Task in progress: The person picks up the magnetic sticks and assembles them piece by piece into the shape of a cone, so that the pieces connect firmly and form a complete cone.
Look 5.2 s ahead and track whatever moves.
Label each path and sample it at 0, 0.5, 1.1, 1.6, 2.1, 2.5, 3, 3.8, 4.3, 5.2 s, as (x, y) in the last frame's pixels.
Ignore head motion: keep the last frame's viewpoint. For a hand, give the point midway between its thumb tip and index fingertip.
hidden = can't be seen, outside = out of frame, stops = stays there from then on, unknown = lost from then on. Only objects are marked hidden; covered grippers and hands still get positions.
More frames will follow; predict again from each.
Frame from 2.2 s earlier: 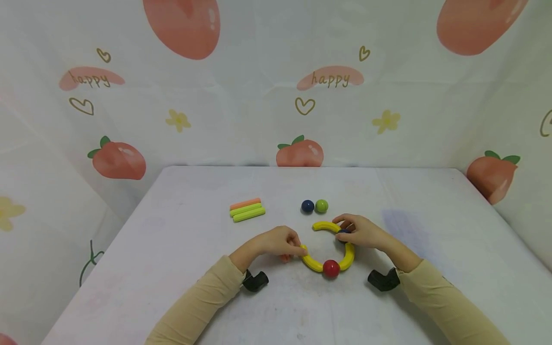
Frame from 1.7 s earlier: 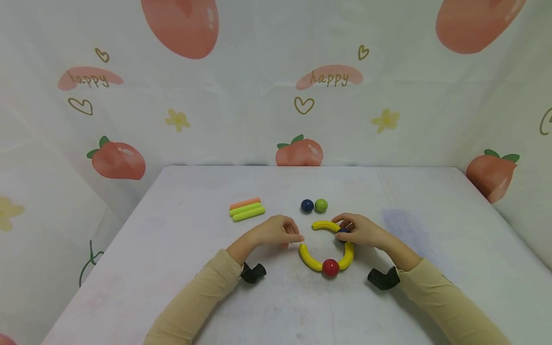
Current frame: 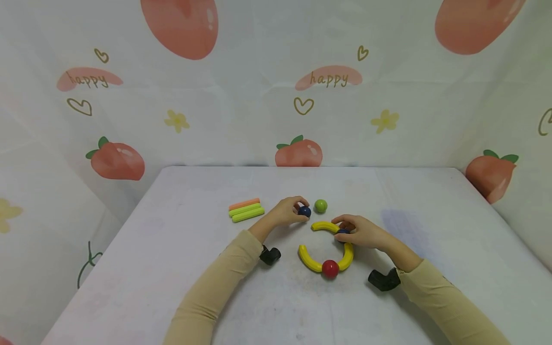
yellow magnetic ring with red and blue balls: (328, 249) (328, 249) (328, 249) (328, 249) (328, 250) (327, 249) (327, 249) (326, 250) (325, 250) (312, 242)
dark blue magnetic ball: (304, 212) (302, 214) (299, 221) (300, 230) (299, 235) (301, 237) (303, 237) (304, 236) (304, 237) (298, 224)
left hand: (306, 214) (304, 215) (301, 222) (301, 232) (301, 237) (302, 239) (303, 238) (304, 237) (304, 238) (296, 224)

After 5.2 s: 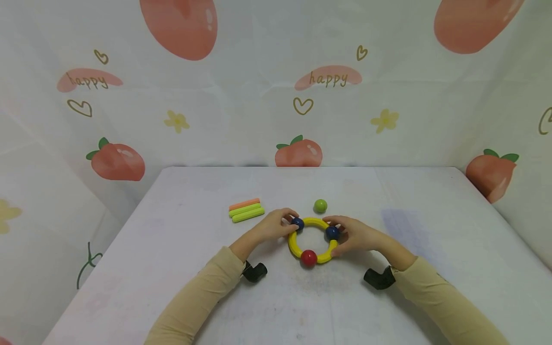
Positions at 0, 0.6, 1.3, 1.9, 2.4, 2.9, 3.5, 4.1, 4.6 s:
lime green magnetic stick: (248, 216) (248, 216) (248, 216) (248, 216) (248, 216) (252, 217) (257, 219) (270, 216) (283, 211)
left hand: (296, 224) (295, 223) (295, 221) (270, 206) (251, 211) (248, 218) (255, 217) (270, 213) (283, 209)

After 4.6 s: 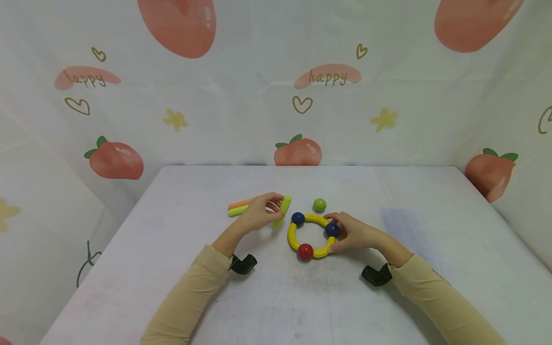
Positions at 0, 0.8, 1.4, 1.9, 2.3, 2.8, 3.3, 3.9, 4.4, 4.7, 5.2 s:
dark blue magnetic ball: (298, 218) (298, 218) (298, 218) (298, 218) (300, 220) (305, 217) (311, 214) stops
lime green magnetic stick: (282, 211) (295, 205) (298, 203) (299, 204) (301, 203) (306, 201) (312, 197) stops
lime green magnetic stick: (240, 210) (240, 210) (240, 210) (240, 210) (240, 210) (240, 210) (244, 210) (247, 209) (251, 212) (254, 213) (265, 219)
left hand: (282, 208) (292, 202) (296, 201) (297, 202) (298, 201) (286, 203) (261, 201) (246, 209) (247, 213) (253, 211) (265, 215)

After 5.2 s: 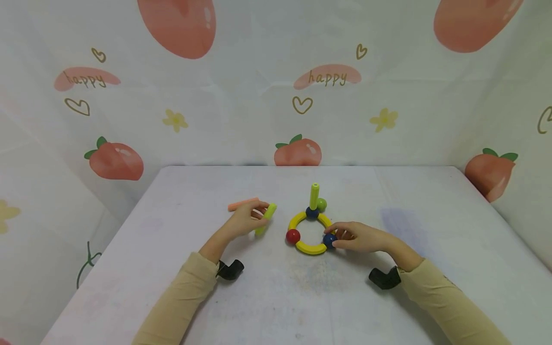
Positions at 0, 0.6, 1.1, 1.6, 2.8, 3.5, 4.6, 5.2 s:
dark blue magnetic ball: (312, 214) (313, 214) (316, 215) (319, 217) (323, 225) (322, 222) (330, 227) (332, 231)
lime green magnetic stick: (314, 196) (315, 196) (318, 198) (322, 200) (328, 207) (327, 205) (336, 211) (338, 216)
lime green magnetic stick: (266, 219) (277, 217) (284, 215) (286, 214) (289, 211) (288, 211) (296, 204) (301, 199)
left hand: (265, 215) (275, 214) (282, 214) (284, 213) (288, 212) (285, 214) (249, 202) (242, 200)
right hand: (327, 242) (328, 241) (324, 246) (321, 250) (324, 241) (323, 221) (331, 227) (332, 232)

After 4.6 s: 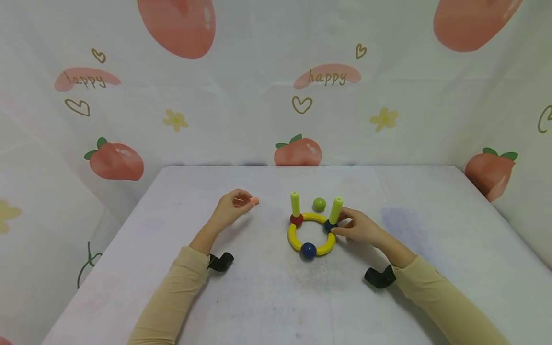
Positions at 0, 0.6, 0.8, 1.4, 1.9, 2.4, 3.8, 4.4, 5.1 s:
orange magnetic stick: (249, 202) (246, 204) (246, 204) (245, 207) (252, 211) (259, 212) (288, 221) (294, 223) (294, 223)
left hand: (249, 202) (242, 200) (240, 203) (239, 210) (245, 214) (255, 213) (287, 226) (293, 229) (294, 236)

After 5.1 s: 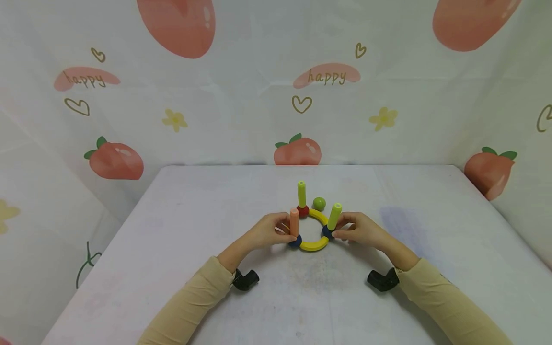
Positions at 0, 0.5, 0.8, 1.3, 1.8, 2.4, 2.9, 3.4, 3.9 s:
yellow magnetic ring with red and blue balls: (310, 230) (307, 230) (303, 229) (295, 229) (289, 228) stops
dark blue magnetic ball: (328, 232) (325, 234) (321, 235) (310, 240) (300, 242) stops
lime green magnetic stick: (335, 217) (331, 219) (327, 219) (314, 224) (302, 227) (295, 226) stops
orange magnetic stick: (294, 222) (291, 222) (285, 218) (276, 213) (267, 209) stops
left hand: (294, 235) (291, 235) (285, 232) (275, 228) (267, 226) (261, 221) stops
right hand: (331, 233) (328, 234) (324, 235) (315, 239) (315, 232) (321, 204) (315, 202) stops

